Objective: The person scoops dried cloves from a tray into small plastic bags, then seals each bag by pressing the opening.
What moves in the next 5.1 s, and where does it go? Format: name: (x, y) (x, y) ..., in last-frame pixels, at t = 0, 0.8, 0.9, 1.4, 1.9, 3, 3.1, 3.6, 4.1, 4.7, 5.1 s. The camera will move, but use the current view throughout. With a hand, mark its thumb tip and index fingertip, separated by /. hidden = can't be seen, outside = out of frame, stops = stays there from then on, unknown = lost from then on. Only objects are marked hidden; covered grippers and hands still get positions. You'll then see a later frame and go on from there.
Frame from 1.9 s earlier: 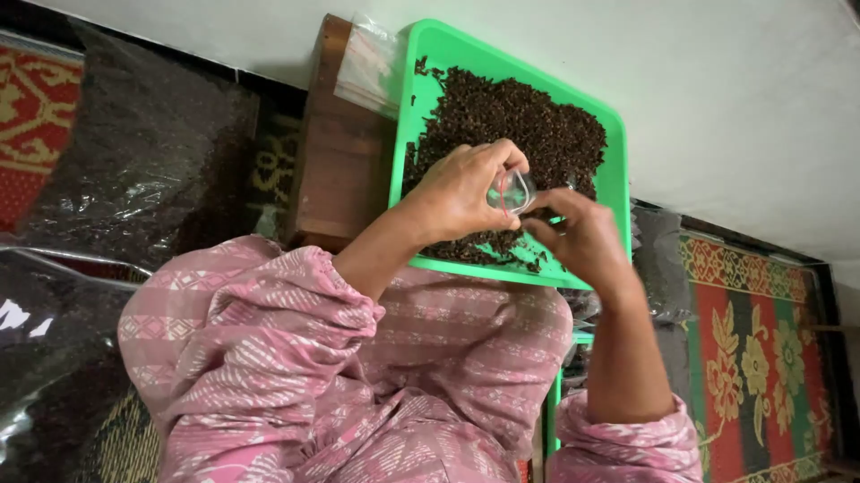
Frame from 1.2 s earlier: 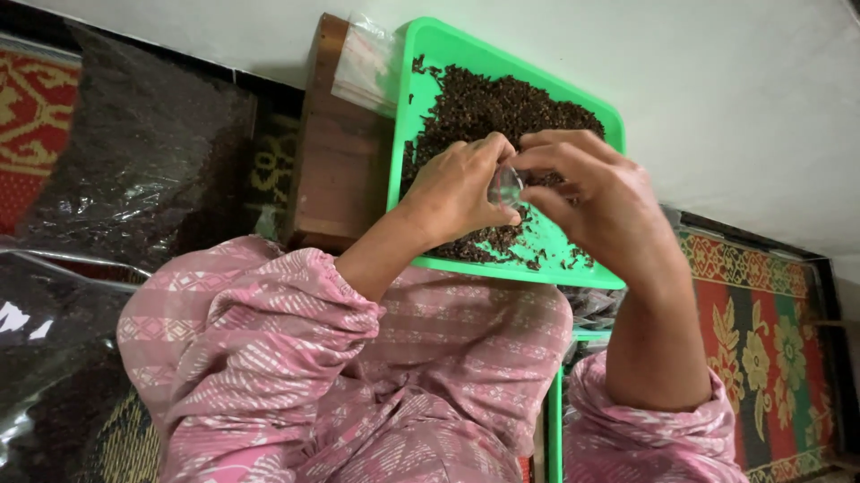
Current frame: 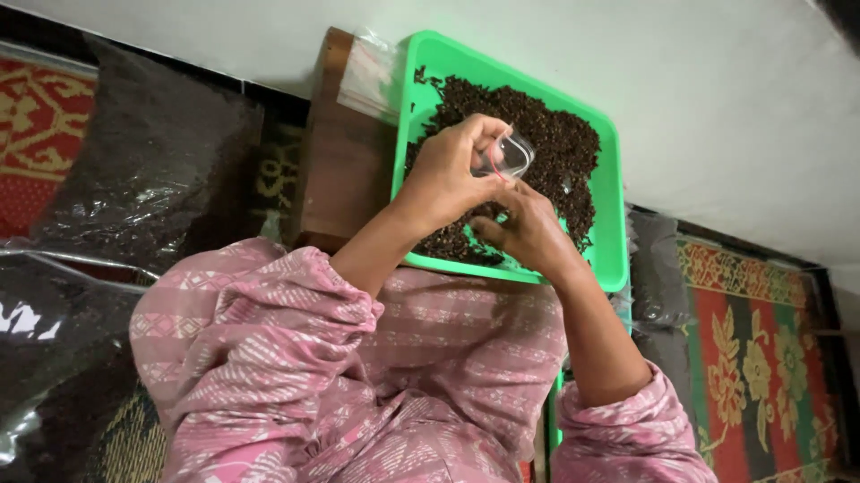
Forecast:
left hand: (514, 187)/(509, 135) (506, 192)/(507, 149) (506, 193)/(507, 146) (504, 190)/(504, 140) (501, 188)/(503, 140) (500, 193)/(509, 149) (500, 199)/(508, 149) (503, 190)/(505, 139) (501, 191)/(506, 139) (500, 195)/(512, 147) (502, 203)/(512, 150)
right hand: (472, 226)/(480, 202) (544, 141)/(540, 125) (538, 158)/(526, 140) (533, 235)/(527, 200) (498, 249)/(501, 198) (521, 176)/(521, 153) (514, 174)/(510, 144) (527, 255)/(525, 206) (446, 228)/(468, 184) (540, 192)/(547, 173) (520, 176)/(513, 150)

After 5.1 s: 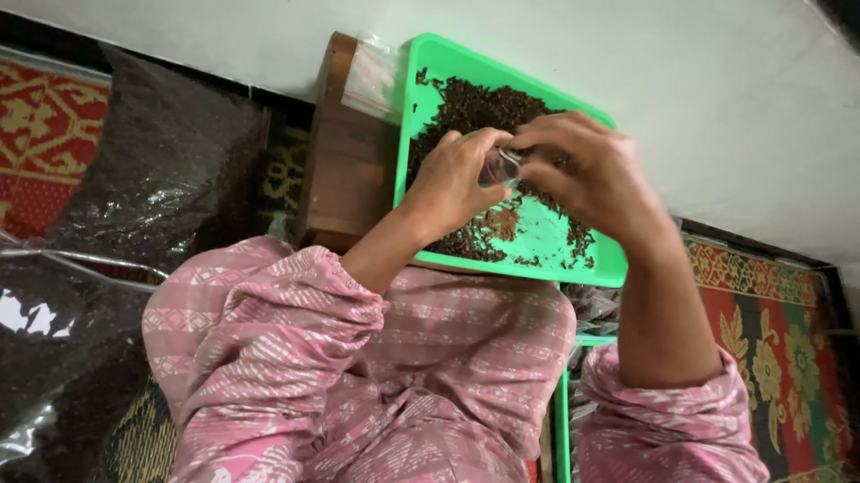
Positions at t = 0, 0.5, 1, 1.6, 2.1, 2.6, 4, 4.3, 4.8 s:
small clear zip bag: (501, 166) (499, 154) (500, 146) (502, 164) (502, 153) (501, 157) (502, 115) (509, 137) (503, 166)
left hand: (501, 197)/(511, 144) (500, 180)/(504, 127) (502, 167)/(504, 114) (500, 191)/(511, 128) (500, 181)/(505, 119) (499, 180)/(509, 122) (500, 135)/(486, 71) (511, 156)/(508, 95) (499, 191)/(514, 124)
right hand: (518, 168)/(510, 143) (521, 255)/(521, 209) (458, 232)/(461, 208) (527, 179)/(531, 154) (541, 257)/(535, 219) (478, 230)/(478, 224) (431, 218)/(430, 168) (512, 214)/(511, 178) (499, 227)/(501, 195)

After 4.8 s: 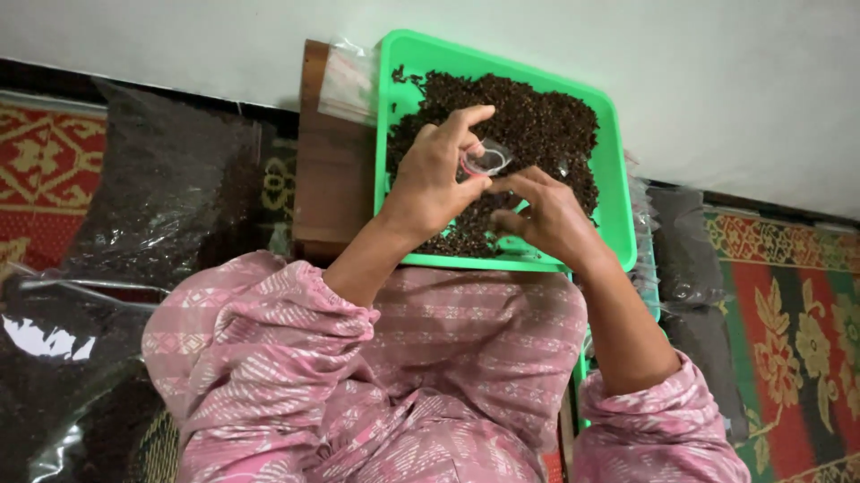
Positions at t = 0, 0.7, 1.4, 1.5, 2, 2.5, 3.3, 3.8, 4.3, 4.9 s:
small clear zip bag: (484, 158) (486, 161) (488, 166) (487, 166) (487, 165) (488, 163) (485, 166) (485, 166) (485, 157) (530, 175)
left hand: (483, 185)/(490, 114) (481, 185)/(489, 112) (485, 189)/(493, 118) (485, 187)/(493, 117) (482, 185)/(491, 117) (482, 190)/(488, 118) (480, 190)/(486, 120) (483, 190)/(489, 122) (496, 194)/(486, 107) (528, 220)/(526, 204)
right hand: (490, 221)/(489, 188) (535, 167)/(535, 131) (495, 221)/(492, 195) (505, 218)/(502, 202) (503, 161)/(496, 138) (483, 230)/(481, 198) (527, 174)/(523, 148) (519, 189)/(519, 181) (505, 164)/(508, 157) (579, 179)/(583, 173)

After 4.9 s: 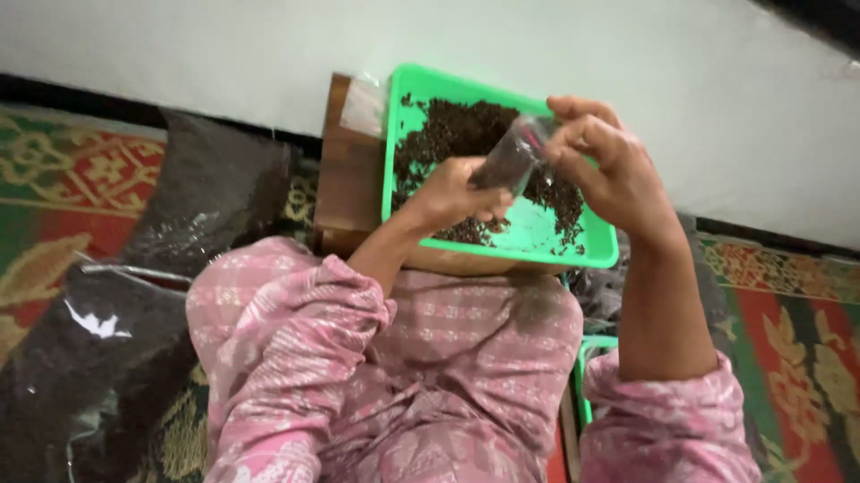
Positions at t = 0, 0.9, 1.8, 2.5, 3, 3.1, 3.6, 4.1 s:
small clear zip bag: (511, 156) (551, 212) (587, 258) (660, 291) (625, 282) (623, 282) hidden hidden
left hand: (513, 197)/(512, 187) (542, 248)/(537, 216) (600, 235)/(598, 235) (537, 242)/(547, 229) (534, 245)/(546, 234) (531, 245)/(543, 234) (510, 244)/(531, 230) (517, 229)/(523, 196)
right hand: (548, 153)/(551, 148) (592, 235)/(591, 221) (599, 243)/(606, 242) (672, 285)/(672, 284) (635, 281)/(635, 267) (638, 279)/(638, 264) (680, 217)/(672, 209) (521, 227)/(510, 216)

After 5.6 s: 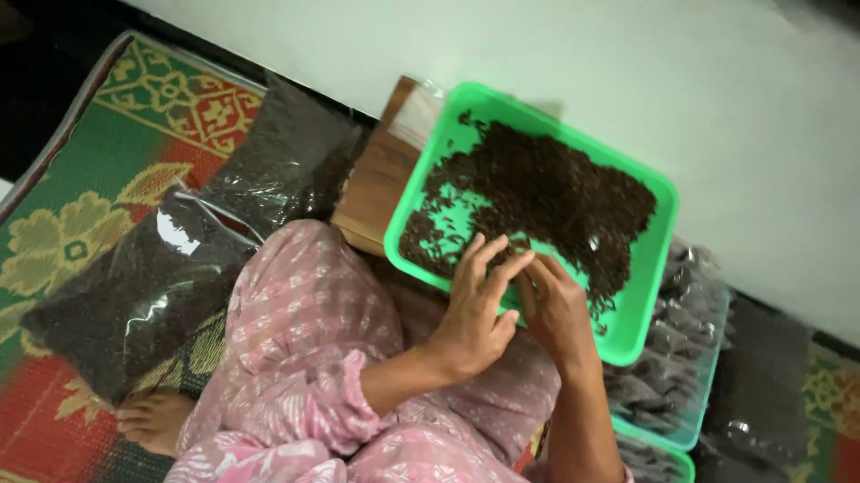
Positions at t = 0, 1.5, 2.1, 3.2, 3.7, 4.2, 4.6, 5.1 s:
small clear zip bag: hidden (411, 130) (411, 135) (522, 267) (540, 264) (534, 259) (522, 247) (481, 216)
left hand: (512, 313)/(533, 253) (400, 161)/(407, 138) (387, 149)/(385, 130) (526, 284)/(507, 267) (520, 254)/(525, 258) (554, 299)/(535, 212) (523, 264)/(525, 224) (513, 226)/(488, 201)
right hand: (521, 273)/(511, 264) (518, 277)/(510, 273) (521, 277)/(511, 272) (523, 281)/(528, 275) (550, 282)/(547, 278) (532, 272)/(541, 278) (516, 265)/(530, 271) (553, 201)/(566, 158)

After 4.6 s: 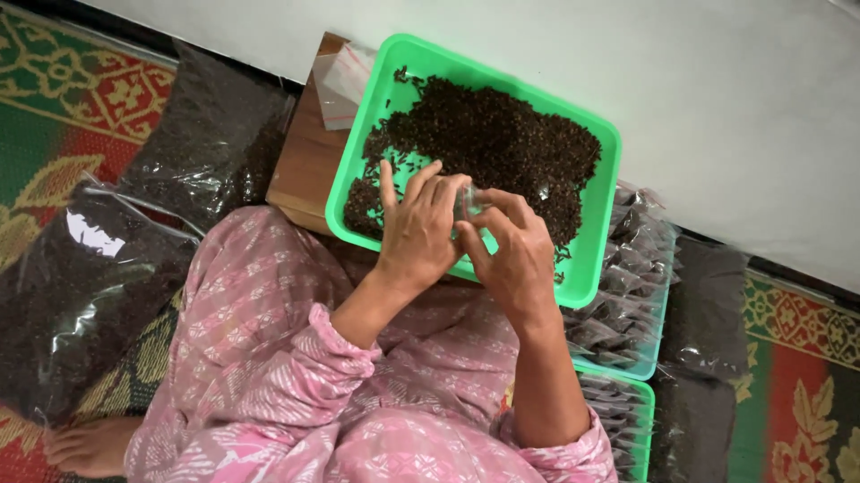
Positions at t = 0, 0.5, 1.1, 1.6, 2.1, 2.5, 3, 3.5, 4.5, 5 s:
small clear zip bag: (464, 204) (416, 176) (419, 180) (433, 186) (490, 195) (487, 195) (441, 205) (400, 198) (508, 164) (514, 192)
left hand: (468, 222)/(465, 180) (450, 182)/(423, 158) (450, 188)/(422, 166) (459, 198)/(437, 172) (494, 210)/(481, 183) (491, 207)/(480, 187) (466, 209)/(447, 187) (432, 188)/(412, 174) (534, 184)/(520, 151) (527, 211)/(522, 175)
right hand: (458, 222)/(473, 227) (492, 153)/(500, 106) (447, 214)/(441, 181) (466, 241)/(463, 212) (531, 202)/(530, 180) (495, 205)/(492, 164) (418, 99)/(413, 67) (366, 172)/(363, 150) (534, 275)/(546, 218) (556, 230)/(550, 207)

